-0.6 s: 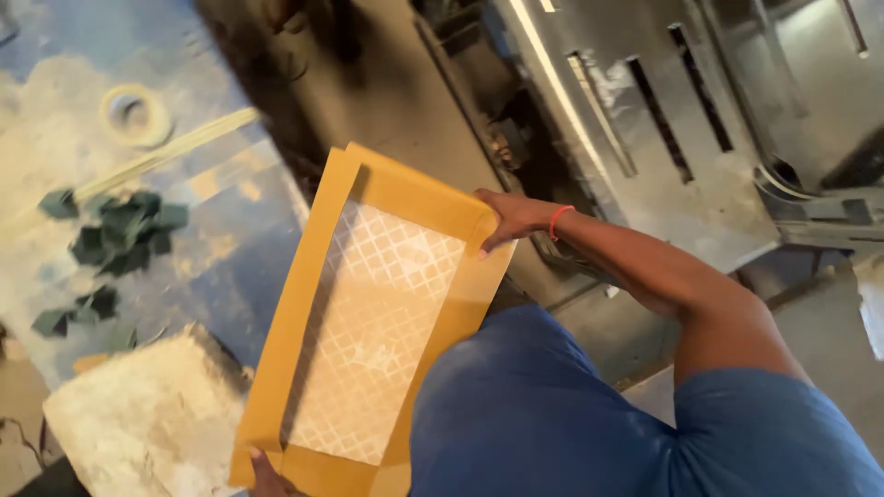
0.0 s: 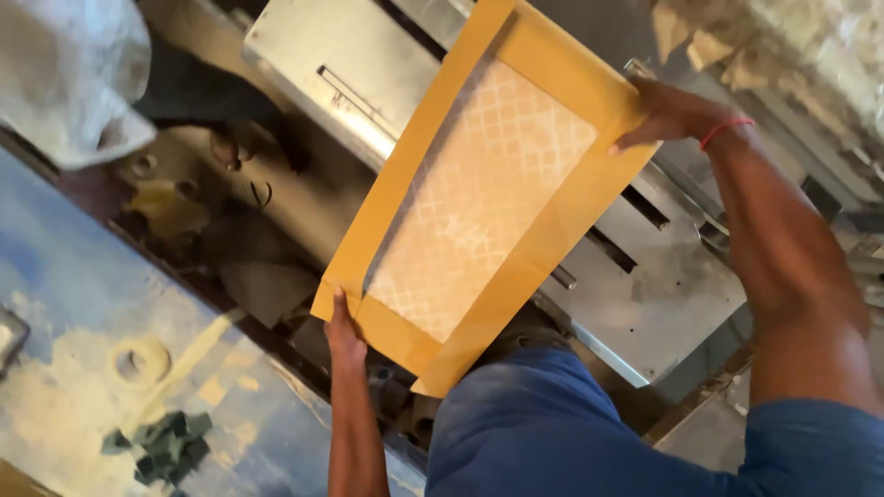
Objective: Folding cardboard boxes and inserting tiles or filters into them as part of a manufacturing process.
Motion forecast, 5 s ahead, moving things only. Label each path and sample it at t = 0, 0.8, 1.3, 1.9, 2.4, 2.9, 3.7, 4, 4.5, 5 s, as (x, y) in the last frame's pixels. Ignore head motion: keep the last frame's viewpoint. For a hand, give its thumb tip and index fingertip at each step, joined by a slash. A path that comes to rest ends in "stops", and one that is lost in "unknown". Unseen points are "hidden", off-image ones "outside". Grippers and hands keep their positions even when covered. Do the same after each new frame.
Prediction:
yellow cardboard box with patterned tiles: (481, 200) (492, 179) (471, 191) (505, 133) (435, 140) hidden hidden hidden hidden hidden
dark green corner protector: hidden hidden hidden hidden hidden hidden (330, 471) outside outside outside
dark green corner protector: hidden hidden hidden hidden hidden hidden (323, 463) outside outside outside
left hand: (335, 296)/(341, 289) (405, 199)/(383, 158) (340, 265)/(337, 255) (415, 149)/(389, 169) (247, 307)/(246, 310) unknown
right hand: (611, 157)/(628, 85) (542, 205)/(588, 195) (555, 204)/(596, 192) (615, 105)/(655, 88) (379, 188)/(363, 168) (309, 335)/(300, 328) (343, 427)/(341, 431) (366, 464)/(372, 460) outside outside

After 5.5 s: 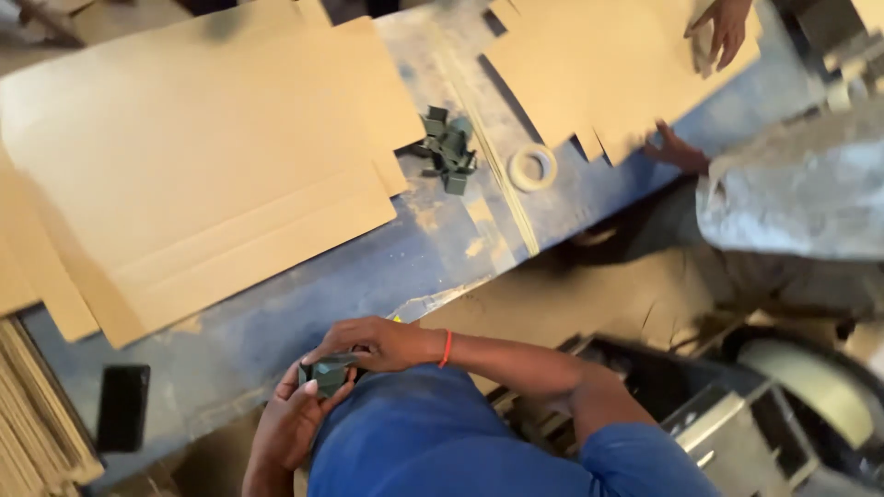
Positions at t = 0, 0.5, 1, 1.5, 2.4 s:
dark green corner protector: (312, 376) (282, 365) (263, 389) (272, 349) (130, 267)
dark green corner protector: (331, 376) (300, 382) (273, 410) (316, 379) outside
left hand: (315, 382)/(320, 351) (277, 380)/(290, 353) (264, 415)/(281, 376) (275, 361)/(284, 344) (99, 257)/(127, 259)
right hand: (342, 358)/(318, 353) (323, 371)/(288, 367) (286, 433)/(273, 402) (330, 389)/(315, 368) (104, 496)/outside

